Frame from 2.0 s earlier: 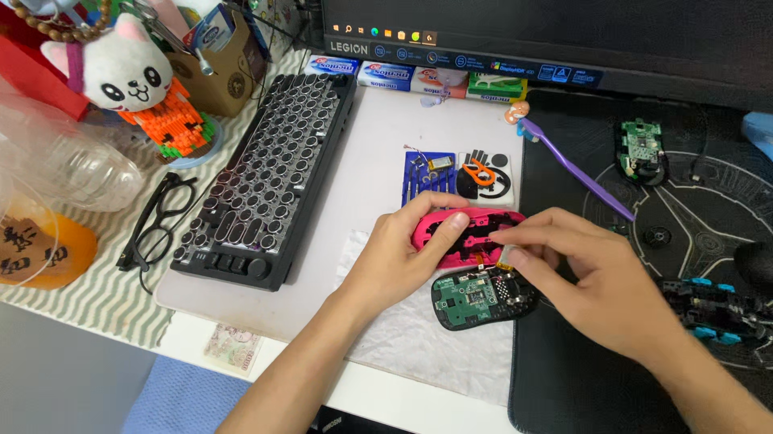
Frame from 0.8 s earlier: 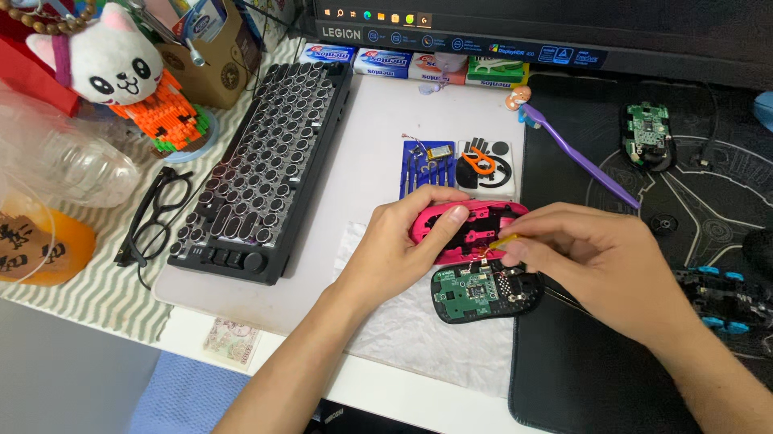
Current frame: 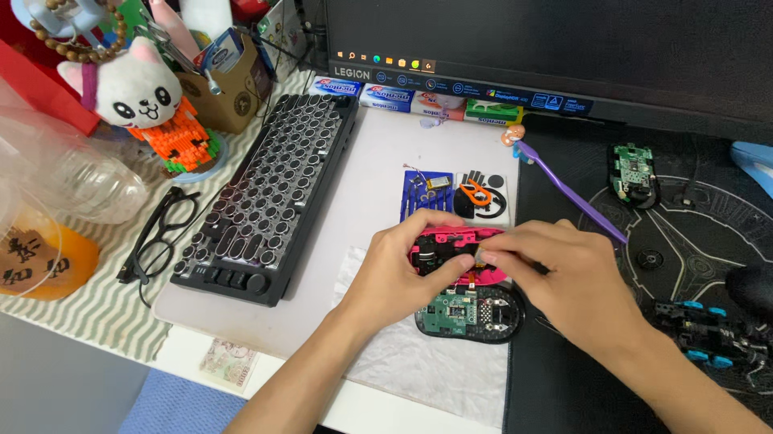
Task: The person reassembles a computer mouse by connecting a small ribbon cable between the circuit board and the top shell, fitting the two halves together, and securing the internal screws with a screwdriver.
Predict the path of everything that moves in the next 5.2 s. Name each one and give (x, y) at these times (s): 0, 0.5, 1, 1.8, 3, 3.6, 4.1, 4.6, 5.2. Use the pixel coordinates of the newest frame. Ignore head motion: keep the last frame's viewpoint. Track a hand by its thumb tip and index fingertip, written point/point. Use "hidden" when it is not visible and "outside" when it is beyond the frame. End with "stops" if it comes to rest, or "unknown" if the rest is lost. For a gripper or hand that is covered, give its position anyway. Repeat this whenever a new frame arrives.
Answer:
black mouse base with circuit board: (469, 313) (469, 313) (469, 313) (469, 313) (469, 313) (469, 313) (493, 312) (501, 320) (509, 306)
left hand: (468, 260)/(463, 227) (475, 257)/(463, 230) (467, 259)/(462, 230) (465, 244)/(460, 225) (462, 258)/(464, 227) (474, 267)/(469, 237) (477, 266)/(464, 221) (476, 265)/(487, 243) (478, 258)/(487, 235)
right hand: (488, 256)/(482, 251) (481, 250)/(488, 243) (483, 252)/(487, 229) (475, 257)/(464, 235) (479, 257)/(467, 232) (482, 258)/(471, 240) (488, 267)/(491, 214) (481, 271)/(472, 251) (482, 265)/(473, 246)

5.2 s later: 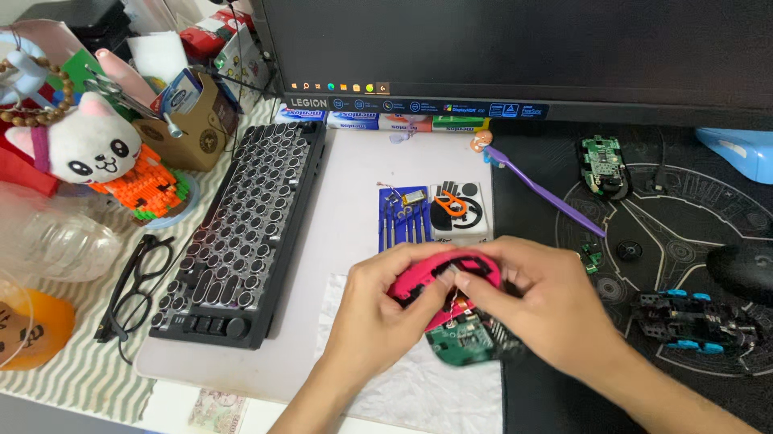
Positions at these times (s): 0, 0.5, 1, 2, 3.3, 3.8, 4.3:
pink mouse top shell: (444, 283) (399, 255) (419, 271) (444, 357) (465, 275) (450, 303) (439, 294)
black mouse base with circuit board: (473, 338) (455, 261) (468, 251) (443, 330) (451, 320) (455, 354) (442, 348)
small silver mouse battery: (451, 277) (399, 230) hidden hidden hidden hidden hidden
left hand: (451, 277)/(458, 252) (379, 220)/(396, 215) (395, 257)/(396, 219) (432, 372)/(416, 271) (441, 406)/(407, 306) (450, 338)/(467, 290) (441, 332)/(455, 287)
right hand: (458, 281)/(447, 262) (492, 304)/(446, 230) (496, 256)/(460, 218) (474, 371)/(456, 277) (491, 302)/(473, 256) (481, 325)/(465, 280) (480, 326)/(461, 279)

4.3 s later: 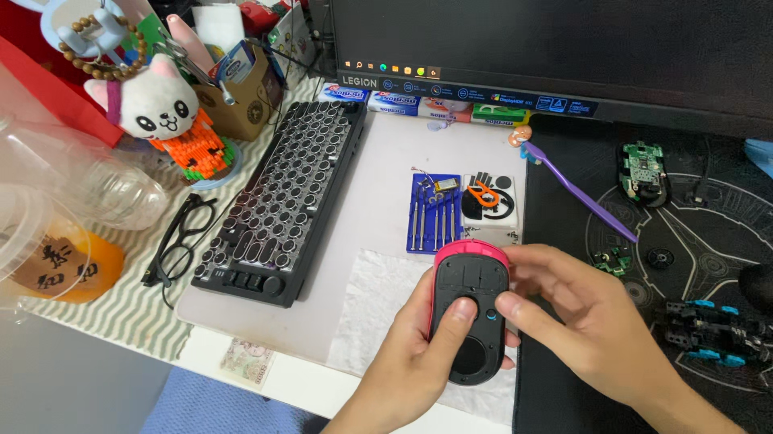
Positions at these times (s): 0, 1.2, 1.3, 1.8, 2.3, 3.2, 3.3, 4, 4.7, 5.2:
pink mouse top shell: (469, 271) (460, 268) (462, 267) (447, 262) (415, 246) (444, 300) (435, 291) (386, 249) (382, 156) (393, 133)
black mouse base with circuit board: (470, 317) (470, 313) (472, 314) (460, 304) (443, 278) (454, 319) (447, 309) (419, 280) (397, 191) (405, 164)
small silver screwdriver: hidden hidden hidden hidden hidden hidden hidden hidden (471, 288) (473, 271)
metal tweezers: (625, 362) (625, 362) (625, 362) (625, 362) (625, 362) hidden hidden hidden (591, 336) (590, 333)
left hand: (470, 303)/(485, 267) (474, 315)/(467, 251) (477, 315)/(465, 252) (464, 305)/(459, 253) (464, 298)/(440, 233) (458, 326)/(453, 270) (458, 320)/(444, 262) (429, 285)/(416, 253) (395, 184)/(394, 148) (405, 156)/(406, 133)
right hand: (504, 306)/(491, 261) (500, 303)/(477, 258) (497, 307)/(478, 262) (497, 317)/(475, 253) (479, 313)/(455, 272) (489, 318)/(486, 277) (490, 316)/(482, 268) (481, 336)/(470, 309) (587, 344)/(586, 339) (502, 288)/(500, 280)

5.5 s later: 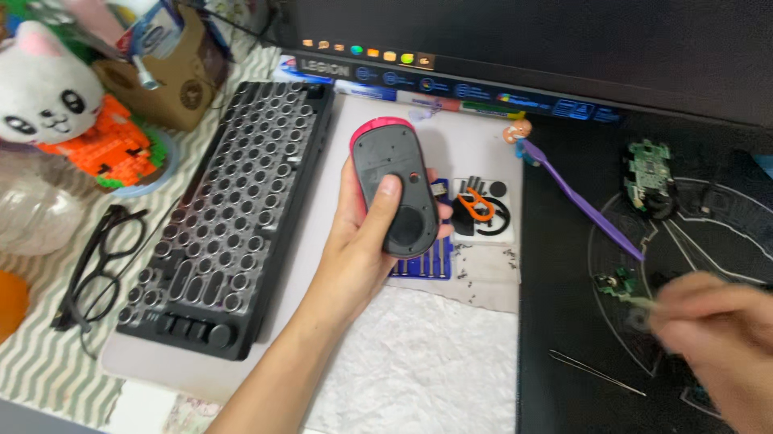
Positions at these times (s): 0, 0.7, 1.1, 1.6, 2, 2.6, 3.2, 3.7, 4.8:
pink mouse top shell: (386, 147) (413, 162) (418, 161) (395, 159) (407, 162) (433, 172) (451, 185) (457, 206) (437, 174)
black mouse base with circuit board: (395, 190) (419, 203) (422, 207) (405, 198) (413, 203) (435, 221) (451, 233) (470, 240) (437, 221)
small silver screwdriver: (646, 304) hidden hidden (577, 241) (581, 245) (573, 248) (586, 245) hidden (580, 248)
metal tweezers: (598, 373) (610, 336) hidden hidden hidden hidden hidden hidden hidden
left hand: (394, 183)/(396, 148) (419, 196)/(422, 160) (420, 196)/(425, 160) (402, 186)/(408, 157) (408, 192)/(414, 161) (371, 184)/(447, 162) (439, 279)/(461, 172) (450, 248)/(451, 162) (401, 196)/(465, 186)
right hand: (672, 333)/(672, 309) (596, 351)/(600, 335) (584, 237)/(552, 226) (562, 236)/(576, 245) (554, 241)/(563, 249) (552, 243)/(558, 252) (572, 245)/(570, 250) (570, 263)/(540, 242) (562, 245)/(561, 239)

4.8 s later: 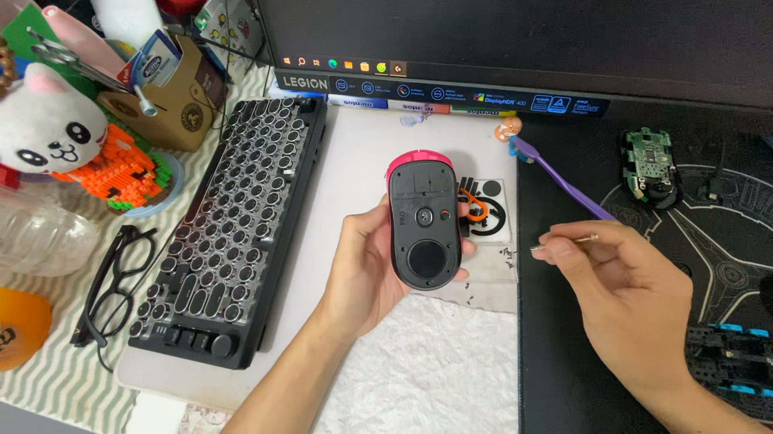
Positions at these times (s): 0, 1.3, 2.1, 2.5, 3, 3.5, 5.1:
pink mouse top shell: (422, 178) (453, 252) (440, 250) (462, 269) (458, 266) (452, 265) (443, 270)
black mouse base with circuit board: (425, 224) (497, 255) (496, 272) (467, 317) (489, 338) (485, 337) (455, 353)
small silver mouse battery: hidden hidden hidden (485, 272) (481, 263) (477, 262) (465, 270)
small silver screwdriver: (564, 244) (575, 270) hidden hidden hidden hidden hidden
left hand: (387, 202)/(452, 188) (467, 290)/(466, 213) (467, 309)/(465, 215) (470, 337)/(470, 237) (466, 311)/(458, 226) (449, 317)/(453, 224) (432, 328)/(445, 227)
right hand: (555, 241)/(553, 236) (504, 314)/(530, 235) (494, 316)/(540, 267) (503, 337)/(508, 329) (507, 376)/(524, 348) (532, 341)/(574, 318) (674, 307)/(638, 280)

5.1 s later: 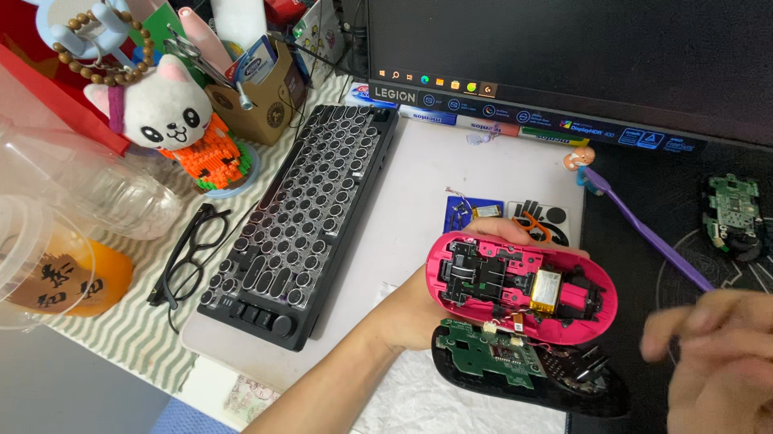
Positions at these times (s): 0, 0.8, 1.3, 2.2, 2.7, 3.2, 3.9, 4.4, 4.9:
pink mouse top shell: (522, 287) (527, 296) (533, 301) (529, 291) stops
black mouse base with circuit board: (527, 370) (530, 379) (537, 383) (531, 373) (528, 370) (525, 375) (518, 370) stops
small silver mouse battery: (545, 291) (552, 302) (559, 308) (554, 295) (553, 293) (551, 294) (551, 288) (553, 294) (555, 294)
small silver screwdriver: hidden (623, 345) (603, 323) (674, 315) (681, 338) (684, 378) outside outside hidden
left hand: (506, 341)/(526, 246) (514, 350)/(535, 261) (521, 354)/(542, 266) (515, 342)/(536, 255) (514, 339)/(531, 252) (511, 340)/(528, 253) (510, 340)/(529, 251) (516, 348)/(531, 257) (516, 347)/(534, 256)
right hand: (759, 369)/(714, 334) (639, 354)/(615, 336) (608, 348)/(612, 319) (682, 304)/(683, 305) (695, 321)/(730, 307) unknown

